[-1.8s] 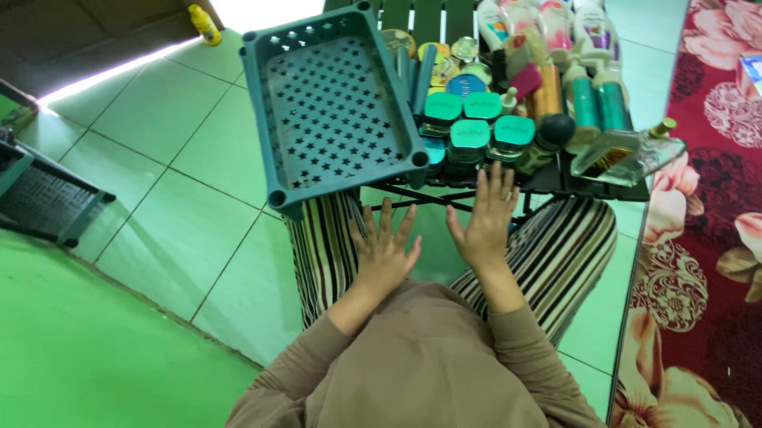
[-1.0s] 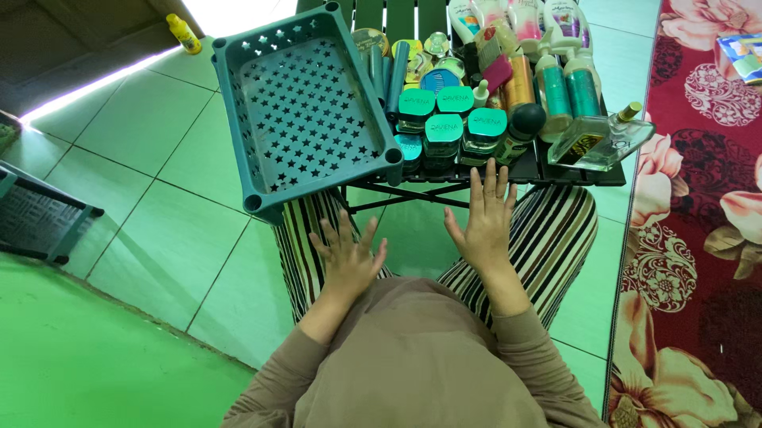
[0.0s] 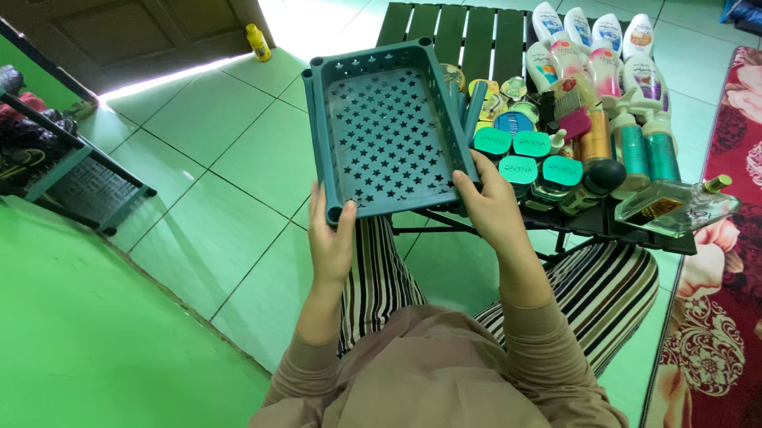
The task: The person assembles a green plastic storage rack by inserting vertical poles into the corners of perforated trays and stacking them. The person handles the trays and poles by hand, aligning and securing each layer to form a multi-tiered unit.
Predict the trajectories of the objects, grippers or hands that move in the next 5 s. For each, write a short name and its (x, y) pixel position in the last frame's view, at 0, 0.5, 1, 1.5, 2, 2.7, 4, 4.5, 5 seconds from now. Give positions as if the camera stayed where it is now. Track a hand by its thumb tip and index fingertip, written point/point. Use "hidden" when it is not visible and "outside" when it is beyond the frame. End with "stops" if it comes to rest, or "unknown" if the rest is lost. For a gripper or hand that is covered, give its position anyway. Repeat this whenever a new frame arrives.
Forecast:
green perforated plastic tray: (388, 133) (392, 117) (375, 92) (319, 88) (238, 113) (213, 124) stops
green perforated plastic tray: (310, 119) (310, 119) (310, 119) (310, 119) (310, 119) (375, 137) (379, 135) (367, 164) (365, 171)
left hand: (350, 205)/(332, 179) (348, 208)/(328, 172) (316, 210)/(265, 171) (342, 188)/(339, 172) (238, 201)/(240, 180) (224, 220)/(223, 195) (229, 217)/(229, 192) (226, 216)/(223, 190) (228, 219)/(227, 195)
right hand: (456, 173)/(461, 153) (465, 172)/(472, 142) (445, 179)/(453, 145) (403, 199)/(412, 156) (425, 205)/(415, 212) (405, 198)/(387, 199) (416, 199)/(406, 192) (416, 200)/(402, 197) (417, 199)/(400, 199)

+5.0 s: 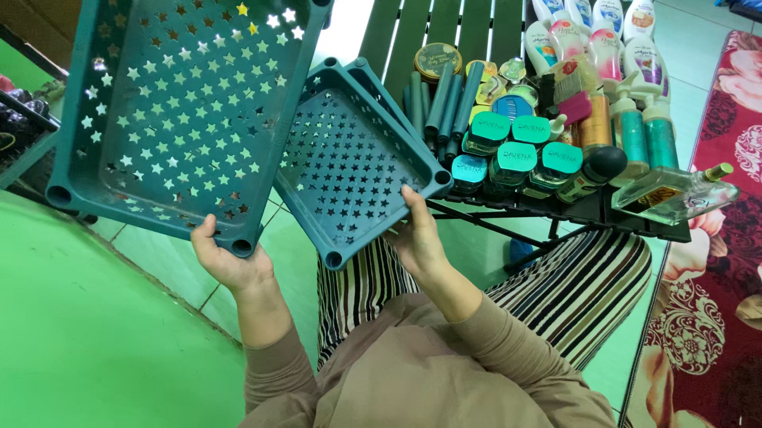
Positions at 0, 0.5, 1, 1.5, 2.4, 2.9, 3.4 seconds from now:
green perforated plastic tray: (185, 117) (137, 126) (157, 123) (244, 97) (280, 66) (251, 79) (286, 98)
green perforated plastic tray: (351, 166) (330, 168) (340, 155) (354, 156) (367, 132) stops
green perforated plastic tray: (381, 101) (381, 101) (381, 101) (378, 200) (383, 201) stops
left hand: (205, 221)/(204, 194) (179, 237)/(177, 214) (192, 231)/(188, 208) (252, 192)/(258, 173) (263, 146)/(273, 128) (237, 160)/(243, 144) (274, 194)/(258, 160)
right hand: (408, 194)/(391, 192) (407, 197)/(389, 192) (400, 180)/(385, 179) (411, 192)/(398, 195) (409, 203)/(406, 206) (443, 208)/(457, 196) (473, 74)/(494, 47)

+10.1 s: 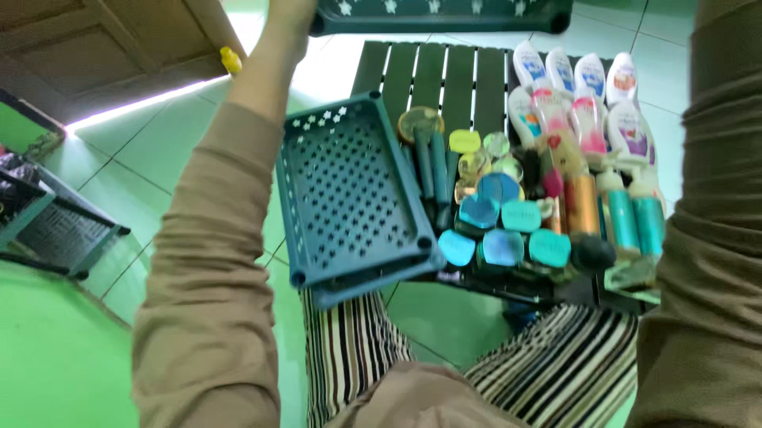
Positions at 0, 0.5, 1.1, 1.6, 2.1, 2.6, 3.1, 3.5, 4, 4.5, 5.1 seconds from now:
green perforated plastic tray: (416, 79) (436, 36) (441, 60) (434, 59) (432, 58) (435, 64) (435, 60) (436, 63) (435, 62) (429, 62) (438, 60)

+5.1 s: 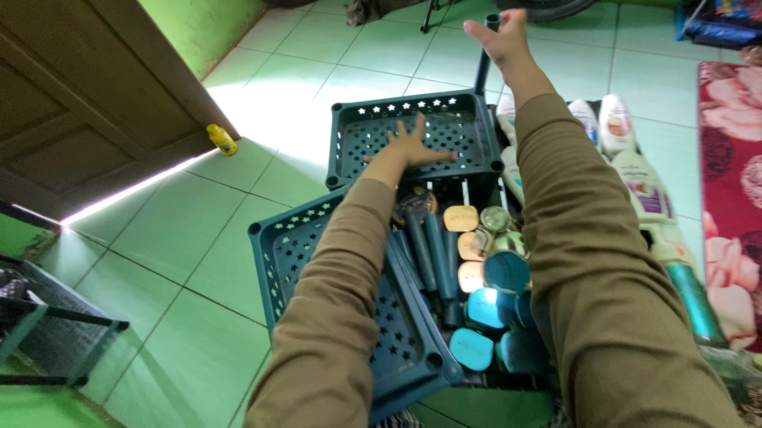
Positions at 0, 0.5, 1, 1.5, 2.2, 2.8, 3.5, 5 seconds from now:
green perforated plastic tray: (412, 140) (413, 156) (413, 156) (413, 156) (402, 150) (406, 143) stops
green plastic pole: (486, 56) (487, 74) (489, 102) stops
green plastic pole: (438, 256) (438, 256) (438, 256) (438, 252) (469, 197) (501, 141) (512, 148) (508, 140)
left hand: (454, 154)/(418, 113) (393, 169)/(350, 123) (398, 205)/(366, 169) (413, 189)/(380, 154) (460, 182)/(423, 140) (468, 171)/(436, 150) stops

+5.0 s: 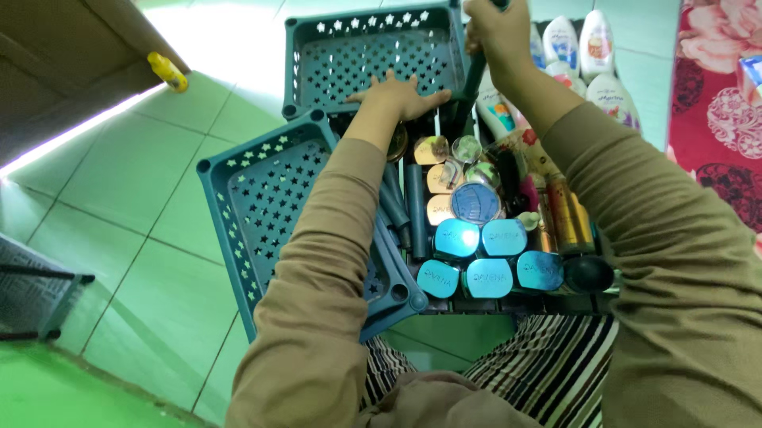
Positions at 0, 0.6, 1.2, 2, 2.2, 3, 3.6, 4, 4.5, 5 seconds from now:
green perforated plastic tray: (374, 64) (376, 61) (377, 61) (374, 61) (376, 62) (382, 67) (382, 67) (382, 67) (382, 67) (402, 74)
green plastic pole: (482, 53) (489, 53) (489, 57) (488, 60) (489, 62) (490, 60) (486, 74) stops
green plastic pole: (417, 212) (417, 212) (417, 212) (417, 212) (417, 212) (417, 212) (417, 212) (420, 223) (369, 157) (307, 76)
right hand: (468, 8)/(474, 22) outside/(496, 14) (487, 7)/(496, 20) (475, 1)/(492, 23) outside/(491, 27) outside (416, 172)/(415, 141) (408, 165)/(409, 134) unknown

